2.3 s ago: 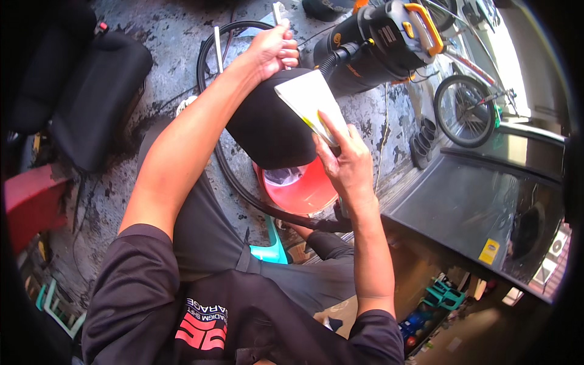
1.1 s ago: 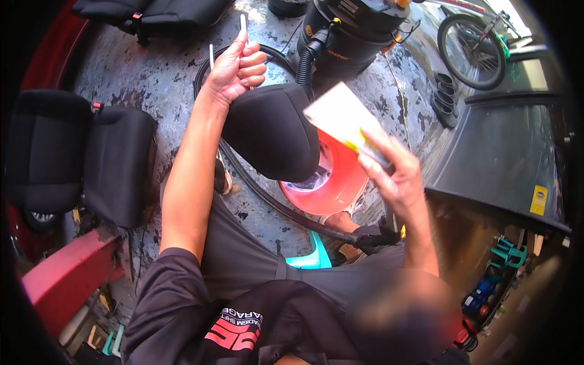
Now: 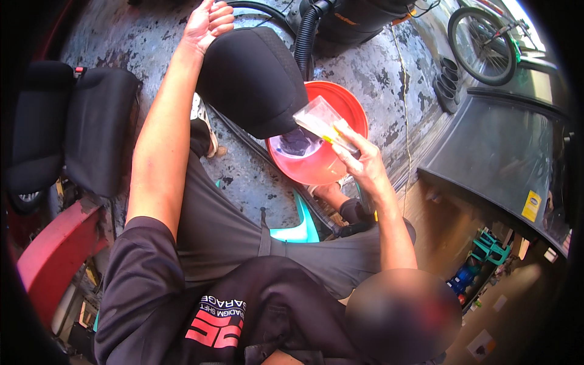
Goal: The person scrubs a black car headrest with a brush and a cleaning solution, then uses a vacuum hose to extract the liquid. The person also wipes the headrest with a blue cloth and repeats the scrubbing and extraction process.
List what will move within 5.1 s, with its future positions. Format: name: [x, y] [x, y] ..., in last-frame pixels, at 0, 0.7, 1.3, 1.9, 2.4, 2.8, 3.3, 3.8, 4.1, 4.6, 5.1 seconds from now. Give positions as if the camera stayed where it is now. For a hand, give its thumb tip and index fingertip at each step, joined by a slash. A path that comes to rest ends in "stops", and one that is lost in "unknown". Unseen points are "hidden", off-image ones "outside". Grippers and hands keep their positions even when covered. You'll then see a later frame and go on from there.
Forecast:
black car headrest: [253, 82] [217, 99] [232, 69] [231, 82] [227, 83] [230, 85] [224, 86] [224, 86] [232, 84] [238, 87] [268, 85]
vacuum hose with clear nozzle: [322, 123] [300, 93] [379, 94] [314, 57] [330, 100] [345, 102] [312, 86] [324, 110] [333, 109] [309, 91] [389, 116]
left hand: outside/[205, 13] [169, 58]/[178, 63] [156, 70]/[169, 76] [184, 67]/[194, 72] [181, 68]/[192, 72] [186, 64]/[196, 67] [182, 62]/[193, 64] [179, 65]/[190, 66] [176, 65]/[187, 64] [179, 66]/[192, 64] [203, 13]/[207, 32]
right hand: [336, 149]/[338, 125] [311, 108]/[307, 93] [388, 121]/[390, 99] [331, 81]/[321, 58] [345, 122]/[339, 100] [360, 125]/[357, 99] [335, 112]/[327, 86] [340, 137]/[336, 109] [353, 141]/[351, 116] [329, 124]/[328, 93] [391, 154]/[401, 125]

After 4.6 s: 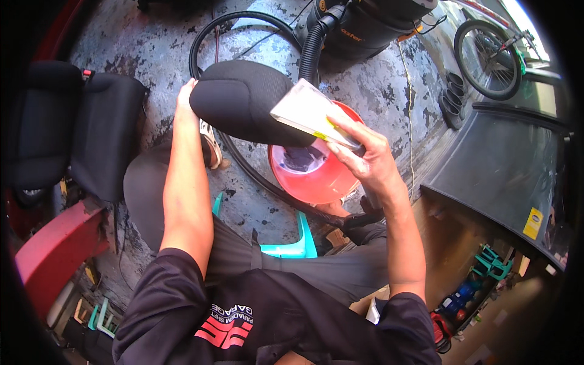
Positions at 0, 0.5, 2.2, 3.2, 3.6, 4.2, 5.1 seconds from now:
black car headrest: [248, 102] [275, 103] [285, 119] [286, 86] [271, 93] [279, 124] [258, 46]
vacuum hose with clear nozzle: [311, 114] [389, 140] [394, 158] [335, 67] [321, 90] [309, 106] [382, 106]
left hand: [192, 77]/[204, 76] [215, 28]/[218, 47] [350, 41]/[297, 71] [374, 139]/[345, 140] [373, 130]/[353, 133] [298, 25]/[274, 71] outside/[228, 40]
right hand: [330, 147]/[330, 116] [390, 178]/[401, 150] [387, 205]/[403, 178] [342, 96]/[349, 75] [341, 130]/[341, 98] [307, 130]/[311, 99] [394, 164]/[403, 116]

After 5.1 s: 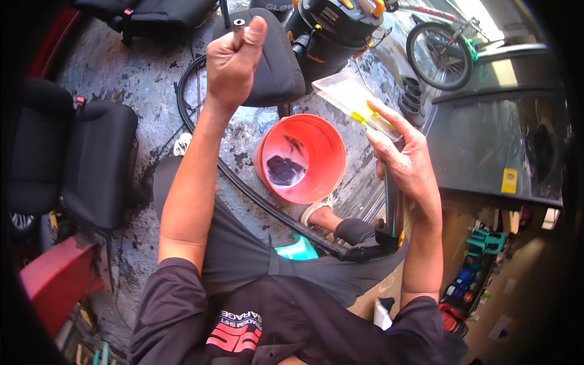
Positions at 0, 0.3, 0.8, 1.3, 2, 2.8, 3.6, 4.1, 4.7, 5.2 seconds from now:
black car headrest: [269, 66] [249, 87] [259, 113] [323, 140] [280, 127] [277, 121] [270, 127] [267, 129] [272, 125] [270, 123]
vacuum hose with clear nozzle: [351, 100] [368, 93] [332, 98] [402, 115] [288, 108] [290, 162] [283, 93] [294, 117] [311, 156] [323, 94]
left hand: [255, 21]/[246, 62] [326, 56]/[305, 92] [274, 41]/[252, 81] [400, 84]/[350, 109] [259, 33]/[251, 57] [216, 46]/[222, 62] [222, 44]/[226, 60] [214, 50]/[218, 64] [211, 50]/[219, 63] [213, 49]/[214, 66]
right hand: [368, 136]/[367, 105] [383, 119]/[381, 96] [348, 120]/[345, 98] [410, 130]/[412, 117] [301, 125]/[302, 104] [299, 188]/[298, 163] [292, 109]/[294, 90] [300, 139]/[303, 117] [316, 181]/[320, 161] [336, 111]/[336, 96]

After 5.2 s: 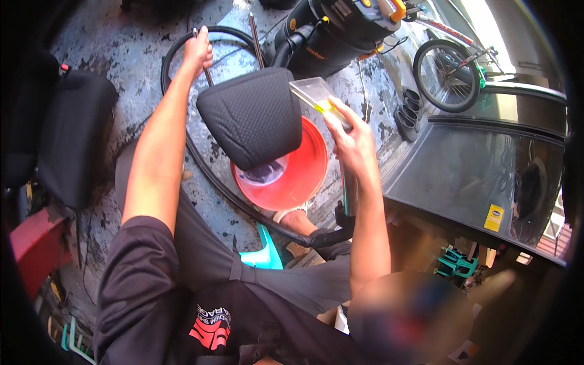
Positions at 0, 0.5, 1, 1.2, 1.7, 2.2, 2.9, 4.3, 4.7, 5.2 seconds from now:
black car headrest: [252, 117] [248, 118] [242, 115] [240, 114] [242, 111] [225, 123] [223, 122] [257, 141] [242, 128] [252, 138]
vacuum hose with clear nozzle: [316, 97] [297, 96] [302, 125] [302, 141] [340, 113] [284, 80] [303, 126] [270, 104] [264, 89] [265, 105]
left hand: [206, 26]/[203, 44] [196, 32]/[199, 49] unknown
right hand: [326, 118]/[330, 101] [307, 107]/[308, 95] [309, 146]/[312, 132] [309, 163]/[314, 147] [352, 134]/[352, 116] [303, 84]/[292, 78] [320, 142]/[311, 125] [277, 123]/[287, 102] [269, 103]/[279, 82] [272, 123]/[282, 99]

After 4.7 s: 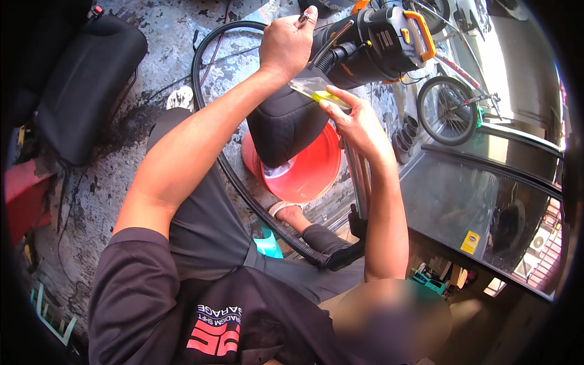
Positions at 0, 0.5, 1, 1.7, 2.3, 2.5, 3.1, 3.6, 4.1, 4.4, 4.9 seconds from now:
black car headrest: [287, 119] [286, 130] [281, 113] [305, 101] [309, 103] [316, 121] [315, 118] [315, 106] [318, 110] stops
vacuum hose with clear nozzle: [316, 90] [314, 105] [315, 101] [338, 112] [370, 133] [345, 120] [338, 127] [322, 130] [326, 132] [319, 132] [312, 135]
left hand: [309, 16]/[304, 22] [297, 16]/[290, 30] [284, 0]/[279, 3] [349, 28]/[323, 43] [323, 48]/[301, 64] [338, 78]/[328, 81] [340, 62]/[305, 84] [334, 56]/[308, 77] [334, 64]/[307, 83] [329, 58]/[306, 79] [327, 55]/[303, 77]
right hand: [321, 104]/[327, 88] [320, 122]/[327, 103] [323, 117]/[330, 99] [343, 139]/[349, 117] [371, 170]/[384, 145] [350, 145]/[358, 126] [335, 154]/[346, 129] [318, 157]/[330, 129] [322, 157]/[331, 130] [315, 161]/[322, 134] [304, 166]/[314, 136]

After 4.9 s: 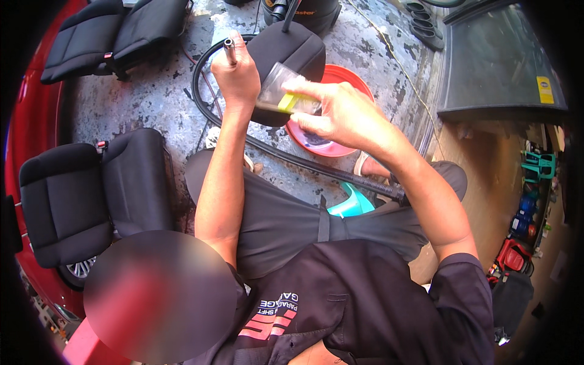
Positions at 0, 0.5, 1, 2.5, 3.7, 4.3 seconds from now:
black car headrest: [278, 66] [277, 71] [279, 73] [276, 74] [271, 71] [267, 70]
vacuum hose with clear nozzle: [285, 92] [333, 51] [318, 51] [315, 50] [336, 85] [301, 43]
left hand: [237, 33]/[244, 60] [238, 33]/[243, 65] [260, 40]/[258, 36] [255, 35]/[256, 36] [219, 26]/[229, 42] [204, 32]/[210, 43]
right hand: [298, 121]/[290, 90] [348, 75]/[346, 51] [330, 69]/[328, 49] [327, 67]/[330, 46] [347, 100]/[350, 74] [313, 59]/[314, 38]

